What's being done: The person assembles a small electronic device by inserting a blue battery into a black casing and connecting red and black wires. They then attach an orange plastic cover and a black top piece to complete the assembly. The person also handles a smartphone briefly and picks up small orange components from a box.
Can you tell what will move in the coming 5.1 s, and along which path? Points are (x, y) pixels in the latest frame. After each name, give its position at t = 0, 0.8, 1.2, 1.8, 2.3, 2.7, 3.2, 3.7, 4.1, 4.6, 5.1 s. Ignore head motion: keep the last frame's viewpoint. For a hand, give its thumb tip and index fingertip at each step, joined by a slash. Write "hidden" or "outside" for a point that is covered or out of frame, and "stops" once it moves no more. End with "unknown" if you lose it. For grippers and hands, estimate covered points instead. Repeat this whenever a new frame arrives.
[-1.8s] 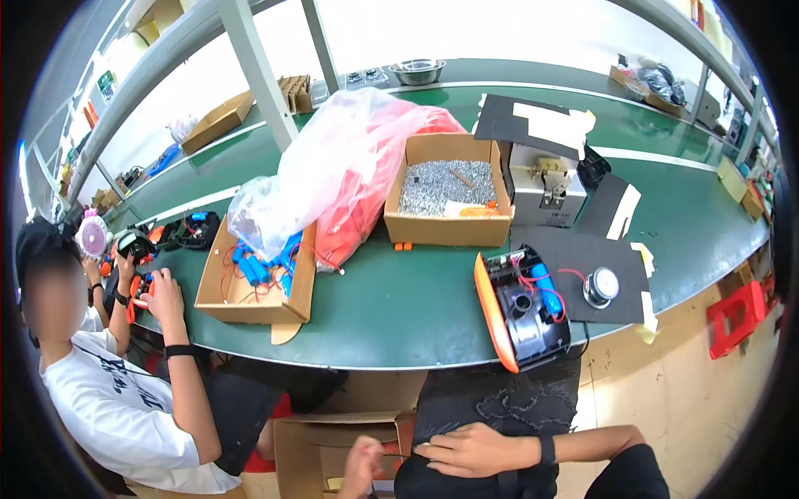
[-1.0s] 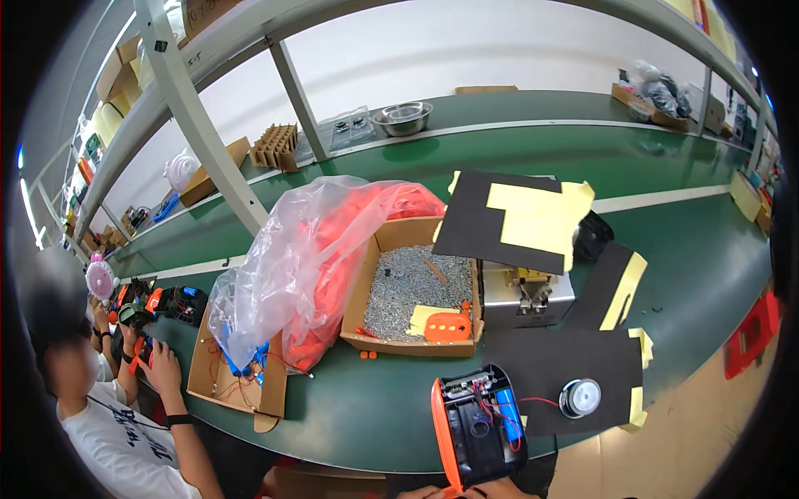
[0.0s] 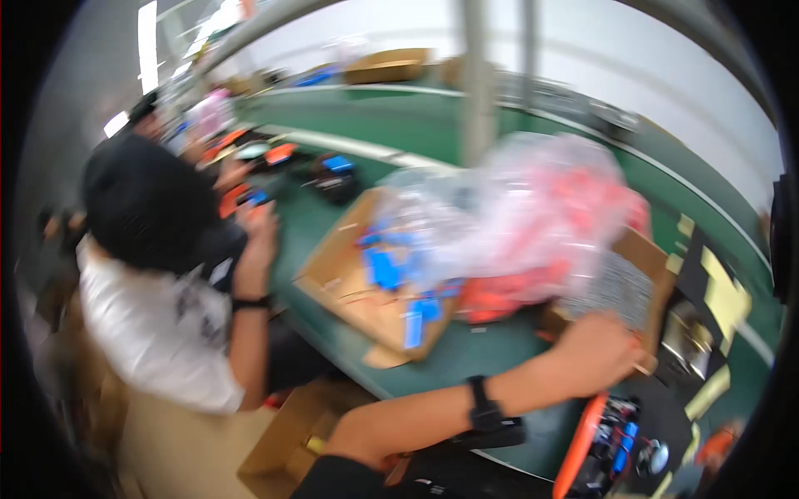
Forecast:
black device casing with orange side and blue battery: (602, 447) (602, 447) (602, 447) (602, 447) (602, 447) (604, 430) (610, 427) (613, 424) (605, 430) (602, 428) (612, 427)
small oval orange plastic cover: hidden (703, 410) (704, 417) (701, 390) (717, 405) (592, 485) outside (601, 485) (579, 482) (571, 482) (570, 478)
left hand: (627, 356)/(608, 352) (598, 372)/(593, 358) (616, 377)/(612, 352) (610, 355)/(608, 344) outside/(573, 474) (552, 486)/(567, 464) (567, 482)/(582, 460) (569, 480)/(581, 462) (556, 484)/(572, 466) (553, 485)/(568, 468) (564, 483)/(586, 465)
right hand: (713, 434)/(712, 432) (714, 391)/(701, 404) (711, 403)/(704, 398) (700, 394)/(700, 382) (714, 415)/(711, 406) (597, 490)/(612, 474) outside (601, 489)/(620, 468) (588, 487)/(601, 479) (581, 488)/(592, 479) (582, 482)/(590, 475)

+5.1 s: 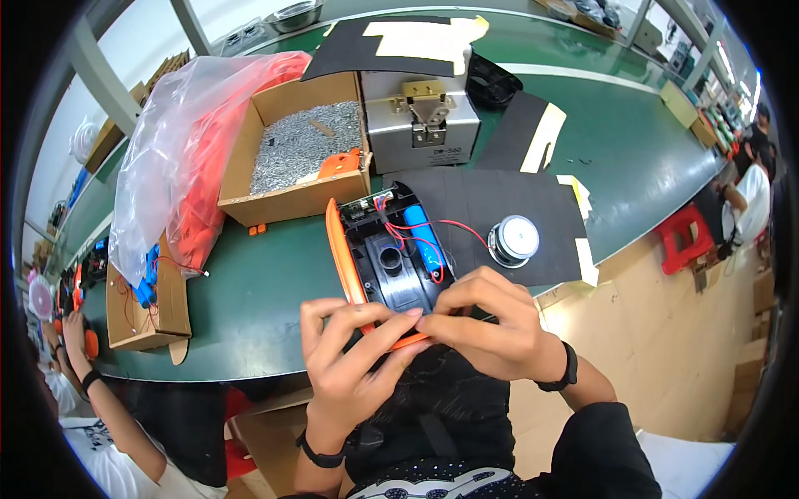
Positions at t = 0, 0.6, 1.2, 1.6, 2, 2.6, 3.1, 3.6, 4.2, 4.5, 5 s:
black device casing with orange side and blue battery: (392, 256) (390, 260) (391, 265) (384, 271) (390, 270) (417, 258) (368, 276) (373, 277) stops
small oval orange plastic cover: (409, 339) (429, 334) (411, 344) hidden hidden hidden hidden hidden hidden hidden hidden
clear plastic bag of orange parts: (187, 162) (187, 162) (187, 162) (187, 162) (187, 162) (187, 162) (187, 162) (198, 162) (228, 151) (147, 150) (202, 149)
left hand: (418, 346)/(405, 315) (416, 345)/(417, 331) (398, 336)/(366, 305) (399, 327)/(357, 278) (396, 341)/(354, 255) (406, 351)/(358, 249) (386, 354)/(353, 256) (390, 342)/(347, 264) (389, 342)/(349, 263) (383, 340)/(343, 265) (382, 344)/(346, 268)
right hand: (442, 331)/(425, 322) (441, 339)/(448, 301) (424, 336)/(462, 267) (403, 348)/(445, 270) (416, 346)/(458, 252) (442, 354)/(467, 273) (466, 367)/(410, 310) (284, 169)/(259, 155) (334, 162)/(356, 144) (162, 121)/(175, 113) (283, 115)/(294, 111)

